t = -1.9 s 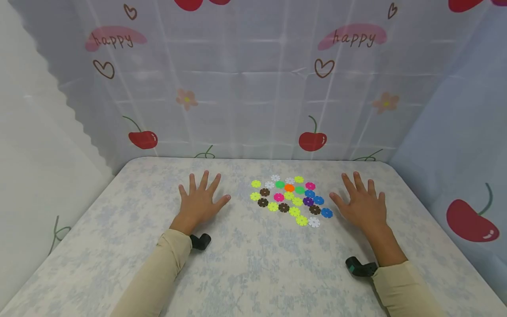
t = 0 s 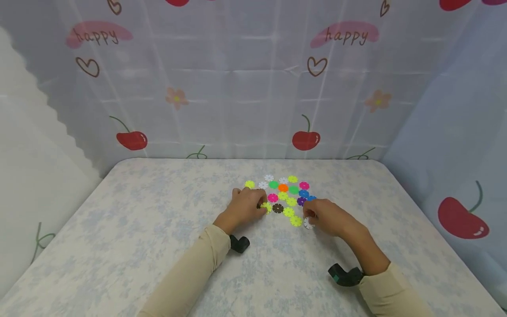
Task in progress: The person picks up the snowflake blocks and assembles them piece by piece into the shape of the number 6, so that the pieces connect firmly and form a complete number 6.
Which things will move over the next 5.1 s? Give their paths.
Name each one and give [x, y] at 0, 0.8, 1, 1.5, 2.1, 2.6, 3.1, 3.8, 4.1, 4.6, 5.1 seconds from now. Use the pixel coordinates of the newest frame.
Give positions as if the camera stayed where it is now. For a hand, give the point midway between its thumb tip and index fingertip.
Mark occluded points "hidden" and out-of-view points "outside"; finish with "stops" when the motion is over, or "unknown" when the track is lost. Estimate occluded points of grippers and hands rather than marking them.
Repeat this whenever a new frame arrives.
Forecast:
yellow snowflake block: [268, 208] [275, 216] [275, 217] [275, 216] [275, 218] [274, 220] [269, 221] stops
white snowflake block: [308, 223] [284, 212] [285, 213] [283, 213] [282, 215] [280, 216] [275, 216] [276, 216] [277, 218] [279, 221] [279, 222]
left hand: [268, 208] [278, 214] [278, 215] [278, 214] [278, 214] [278, 217] [273, 218] [273, 217] [274, 218] stops
right hand: [307, 222] [290, 215] [289, 216] [287, 216] [285, 218] [284, 220] [297, 222] [299, 221] [295, 217] stops

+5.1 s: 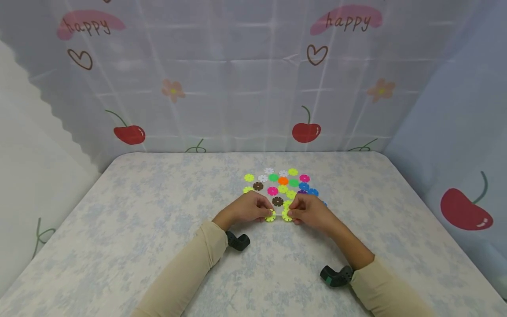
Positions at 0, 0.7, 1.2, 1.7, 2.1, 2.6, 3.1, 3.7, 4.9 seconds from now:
yellow snowflake block: [270, 217] [269, 222] [266, 224] [264, 224] [264, 224] [264, 224] stops
yellow snowflake block: [287, 216] [283, 214] [279, 213] stops

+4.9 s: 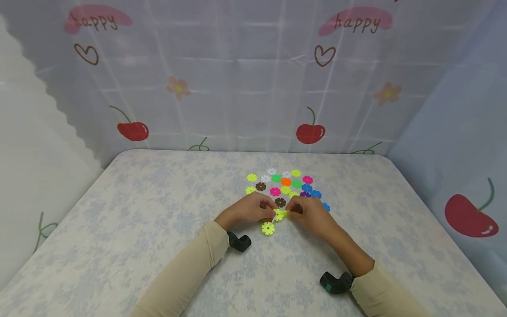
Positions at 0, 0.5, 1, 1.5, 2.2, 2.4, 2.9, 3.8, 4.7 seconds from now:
blue snowflake block: [326, 207] [325, 208] [323, 209] [299, 214] [297, 218] [296, 218] [296, 218] [286, 211] [285, 211]
brown snowflake block: hidden [312, 205] [312, 205] hidden hidden hidden hidden [316, 208] [295, 211]
right hand: [289, 215] [319, 206] [324, 208] [303, 210] [300, 215] [299, 215] [299, 212] [318, 207] [299, 212]

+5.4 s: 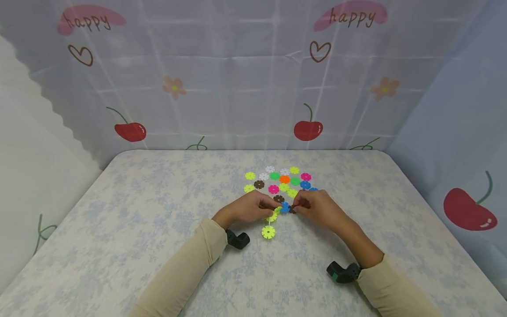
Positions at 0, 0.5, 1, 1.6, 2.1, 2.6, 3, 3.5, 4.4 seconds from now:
yellow snowflake block: [269, 232] [269, 233] [269, 233] [269, 233] [269, 232] [272, 243] stops
white snowflake block: [269, 224] [270, 224] [269, 224] [269, 224] [269, 223] [270, 233] stops
yellow snowflake block: [272, 217] [271, 216] [270, 217] [270, 217] [270, 216] [267, 224] stops
yellow snowflake block: [277, 210] [276, 210] [275, 210] [275, 211] [275, 210] [272, 217] stops
blue snowflake block: [285, 208] [284, 207] [283, 208] [282, 207] [282, 207] [278, 211] [276, 212] stops
brown snowflake block: [292, 209] [291, 207] [289, 207] [288, 207] [287, 207] [284, 209] stops
brown snowflake block: [279, 199] [279, 199] [279, 199] [279, 199] [279, 199] [279, 199] [281, 201] [297, 209] [291, 209]

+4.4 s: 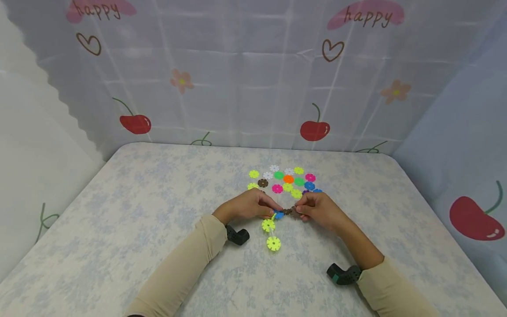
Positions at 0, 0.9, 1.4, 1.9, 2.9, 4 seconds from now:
blue snowflake block: [318, 191] [318, 191] [318, 191] [319, 193] [298, 211] [295, 211]
right hand: [298, 209] [296, 208] [316, 197] [322, 195] [303, 214] [299, 214]

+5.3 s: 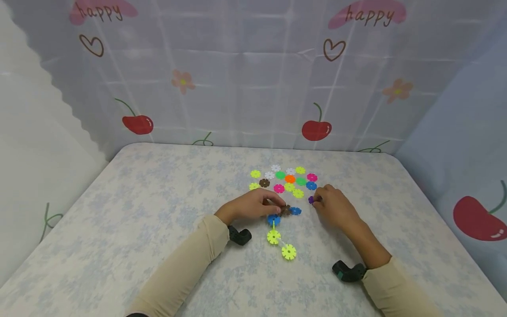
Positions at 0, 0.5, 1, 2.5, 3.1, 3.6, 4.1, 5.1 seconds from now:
brown snowflake block: [280, 214] [277, 215] [277, 214] [275, 215] [273, 215] [271, 217] stops
brown snowflake block: [286, 210] [284, 211] [282, 211] [280, 211] [279, 212] [275, 212] stops
blue snowflake block: [295, 210] [294, 211] [292, 211] [290, 211] [287, 211] [284, 210] stops
purple snowflake block: [312, 200] [309, 209] [303, 213] [299, 214] [296, 212] [292, 209] [290, 208] [289, 206]
yellow snowflake block: [298, 194] [298, 194] [298, 194] [298, 194] [298, 194] [310, 204] [301, 211] [296, 208]
right hand: [315, 204] [312, 208] [306, 211] [300, 211] [304, 198] [310, 205] [305, 211] [299, 210]

